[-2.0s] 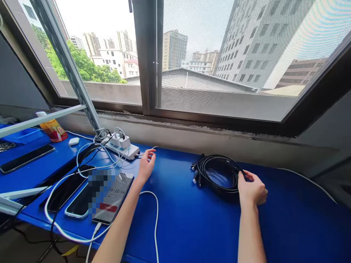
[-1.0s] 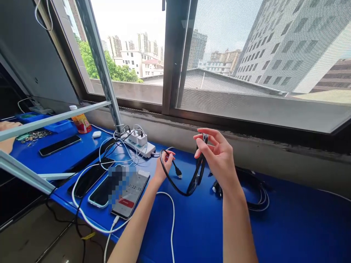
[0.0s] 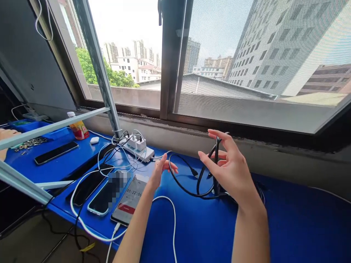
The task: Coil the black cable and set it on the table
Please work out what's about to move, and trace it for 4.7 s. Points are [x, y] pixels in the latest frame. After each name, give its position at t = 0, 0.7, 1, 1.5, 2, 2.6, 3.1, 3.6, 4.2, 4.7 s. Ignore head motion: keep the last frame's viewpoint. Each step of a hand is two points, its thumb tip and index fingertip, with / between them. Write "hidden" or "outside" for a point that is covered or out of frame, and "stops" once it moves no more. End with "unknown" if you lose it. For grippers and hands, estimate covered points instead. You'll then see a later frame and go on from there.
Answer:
black cable: [204, 169] [200, 155] [183, 161] [174, 155] [194, 142] [204, 149] [203, 149] [217, 140] [234, 166] [208, 146]
left hand: [168, 153]/[177, 171] [160, 150]/[165, 158] [179, 172]/[182, 173] [187, 170]/[183, 177] [162, 156]/[168, 156] [179, 162]/[183, 167] [183, 163]/[183, 178] [186, 167]/[173, 179] [166, 151]/[177, 170] [190, 115]/[205, 153]
right hand: [199, 151]/[204, 133] [226, 137]/[210, 130] [187, 143]/[184, 135] [179, 150]/[184, 139] [227, 130]/[218, 132] [233, 136]/[247, 165] unknown

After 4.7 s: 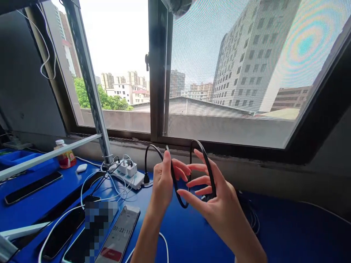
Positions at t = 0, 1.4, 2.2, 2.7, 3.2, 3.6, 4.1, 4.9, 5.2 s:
black cable: [189, 174] [202, 186] [200, 171] [217, 176] [208, 174] [212, 159] [203, 164] [204, 174] [204, 177]
left hand: [170, 148]/[188, 180] [194, 168]/[183, 153] [184, 148]/[179, 173] [197, 164]/[199, 181] [211, 177]/[208, 188] [195, 153]/[198, 168] [183, 149]/[183, 158] [192, 153]/[185, 145] [193, 152]/[193, 145]
right hand: [179, 187]/[191, 150] [211, 169]/[218, 152] [206, 164]/[211, 160] [222, 161]/[231, 156] [207, 169]/[221, 166] [230, 154]/[235, 154] [209, 160]/[221, 146] [217, 156]/[218, 151] [213, 158]/[211, 153]

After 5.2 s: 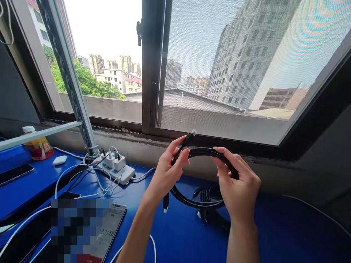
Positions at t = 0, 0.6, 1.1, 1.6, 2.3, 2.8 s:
black cable: [202, 178] [204, 178] [195, 179] [193, 190] [184, 182] [169, 194]
left hand: [190, 147]/[189, 138] [196, 154]/[197, 156] [198, 153]/[180, 169] [195, 148]/[189, 149] [174, 167]/[166, 173] [158, 186]/[157, 177]
right hand: [213, 155]/[211, 149] [215, 155]/[214, 150] [207, 157]/[202, 150] [184, 170]/[186, 166] [192, 162]/[195, 159] [177, 175]/[178, 175]

